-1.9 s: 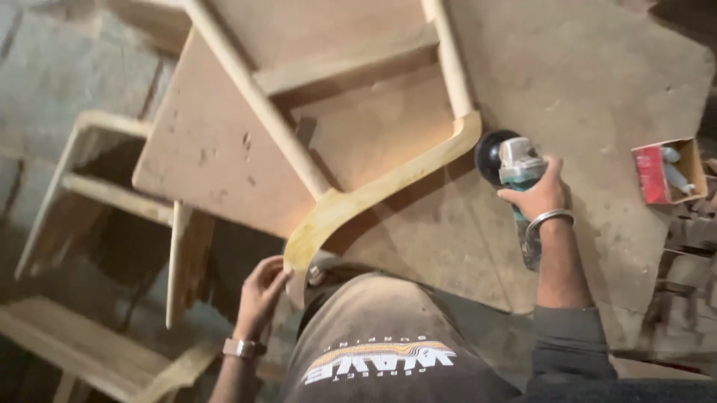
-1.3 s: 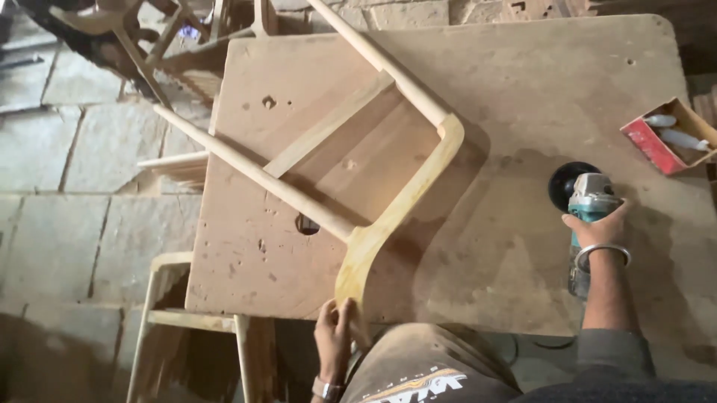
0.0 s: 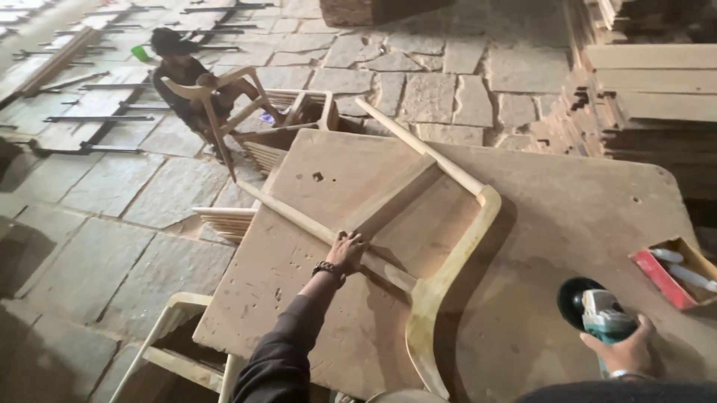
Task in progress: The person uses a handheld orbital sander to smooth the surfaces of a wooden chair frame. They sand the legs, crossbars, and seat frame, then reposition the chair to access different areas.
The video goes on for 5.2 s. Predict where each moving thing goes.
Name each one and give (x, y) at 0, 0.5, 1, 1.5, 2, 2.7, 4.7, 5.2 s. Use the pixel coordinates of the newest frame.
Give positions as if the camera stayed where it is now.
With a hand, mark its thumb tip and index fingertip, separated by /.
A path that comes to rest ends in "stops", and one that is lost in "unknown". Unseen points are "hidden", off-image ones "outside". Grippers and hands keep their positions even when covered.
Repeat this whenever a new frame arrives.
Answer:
wooden chair side frame: (394, 201) (382, 210) (372, 261) (333, 283) (353, 268) (370, 258) (356, 263) (356, 259)
teal handheld sander with black disc: (605, 322) (610, 327) (615, 331) (609, 328) (603, 329) (603, 334) (389, 227) (337, 304)
left hand: (364, 260)/(369, 243) (378, 286)/(371, 264) (379, 248)/(379, 227) (388, 218)/(390, 210) (409, 201)/(419, 198) (386, 269)/(385, 255) (256, 320)/(252, 315) (257, 325)/(253, 317)

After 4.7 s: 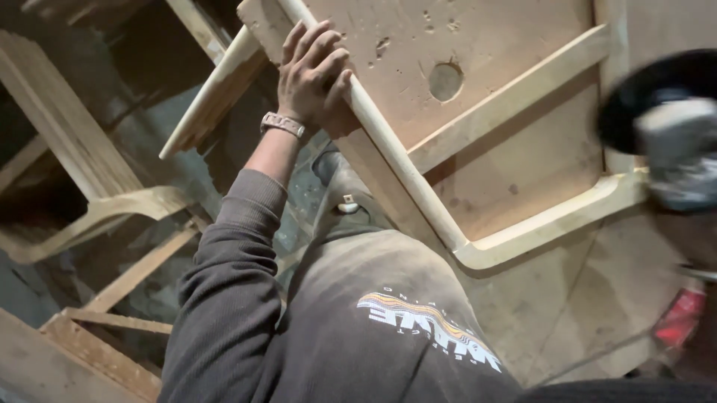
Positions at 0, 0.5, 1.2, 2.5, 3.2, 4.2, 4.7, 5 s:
teal handheld sander with black disc: (678, 151) (467, 149) (457, 153) (505, 140) (453, 152) (480, 159) (515, 142) (589, 103)
right hand: (589, 178)/(661, 125) (457, 178)/(488, 128) (447, 184)/(476, 132) (485, 171)/(531, 128) (445, 179)/(477, 132) (469, 189)/(508, 140) (503, 178)/(542, 129) (555, 127)/(616, 91)

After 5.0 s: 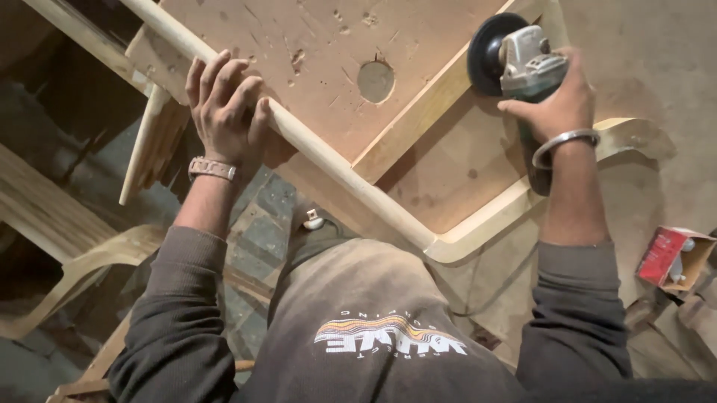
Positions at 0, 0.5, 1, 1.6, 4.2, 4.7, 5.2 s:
wooden chair side frame: (446, 92) (462, 78) (444, 93) (440, 95) hidden (413, 107) (442, 85)
teal handheld sander with black disc: (529, 76) (421, 126) (494, 63) (425, 136) (497, 76) (493, 71) (439, 170)
right hand: (500, 107)/(554, 59) (420, 168)/(450, 110) (476, 107)/(522, 61) (422, 177)/(456, 131) (486, 106)/(533, 70) (480, 111)/(526, 73) (419, 201)/(469, 174)

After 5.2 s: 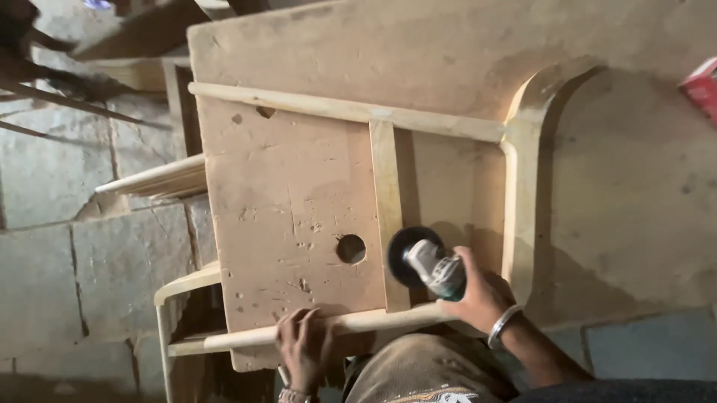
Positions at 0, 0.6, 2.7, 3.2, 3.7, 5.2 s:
wooden chair side frame: (388, 213) (385, 219) hidden hidden hidden (373, 201)
teal handheld sander with black disc: (435, 269) (609, 342) (479, 328) (477, 332) (553, 278) (495, 266)
left hand: (332, 324)/(316, 308) (401, 287)/(374, 256) unknown
right hand: (443, 302)/(457, 249) (580, 360)/(619, 336) (505, 352)/(480, 304) (504, 357)/(479, 310) (555, 309)/(561, 258) (515, 295)/(513, 242)

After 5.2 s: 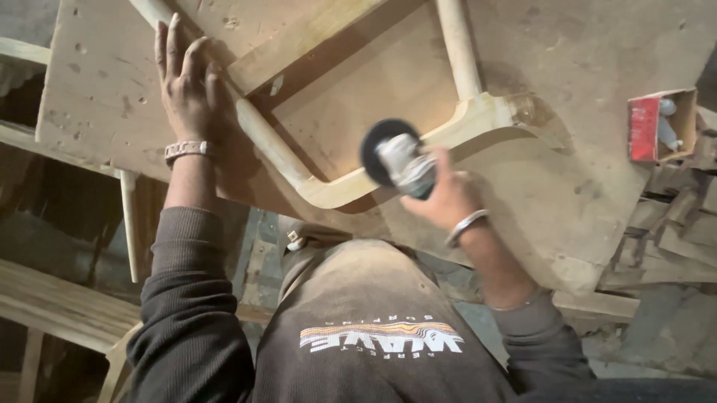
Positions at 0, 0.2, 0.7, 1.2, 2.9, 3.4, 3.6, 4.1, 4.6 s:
wooden chair side frame: (314, 28) (321, 32) (327, 21) (328, 16) hidden hidden hidden (329, 21) (329, 24)
teal handheld sander with black disc: (403, 163) (370, 191) (503, 128) (500, 159) (567, 138) (594, 186) (591, 195) (578, 135) (530, 115)
right hand: (407, 198)/(432, 148) (383, 218)/(393, 167) (489, 163)/(531, 119) (491, 184)/(535, 143) (553, 168)/(599, 133) (569, 204)/(627, 188) (566, 204)/(624, 195) (554, 155)/(608, 129) (519, 145)/(560, 108)

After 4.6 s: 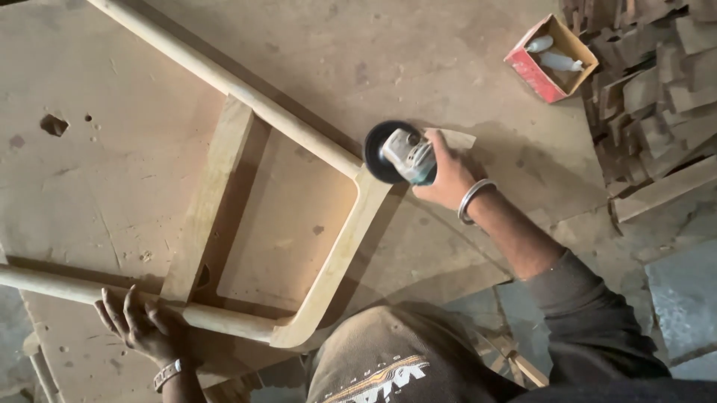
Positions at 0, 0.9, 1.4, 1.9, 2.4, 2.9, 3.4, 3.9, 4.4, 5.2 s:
teal handheld sander with black disc: (408, 156) (448, 149) (512, 161) (494, 170) (436, 139) (405, 178) (486, 163) (511, 171) (420, 160) (494, 140)
right hand: (417, 185)/(429, 134) (455, 182)/(473, 128) (504, 194)/(542, 141) (484, 199)/(530, 138) (440, 172)/(461, 110) (424, 207)/(426, 150) (481, 195)/(512, 139) (499, 200)/(541, 147) (428, 196)/(442, 138) (488, 177)/(527, 121)

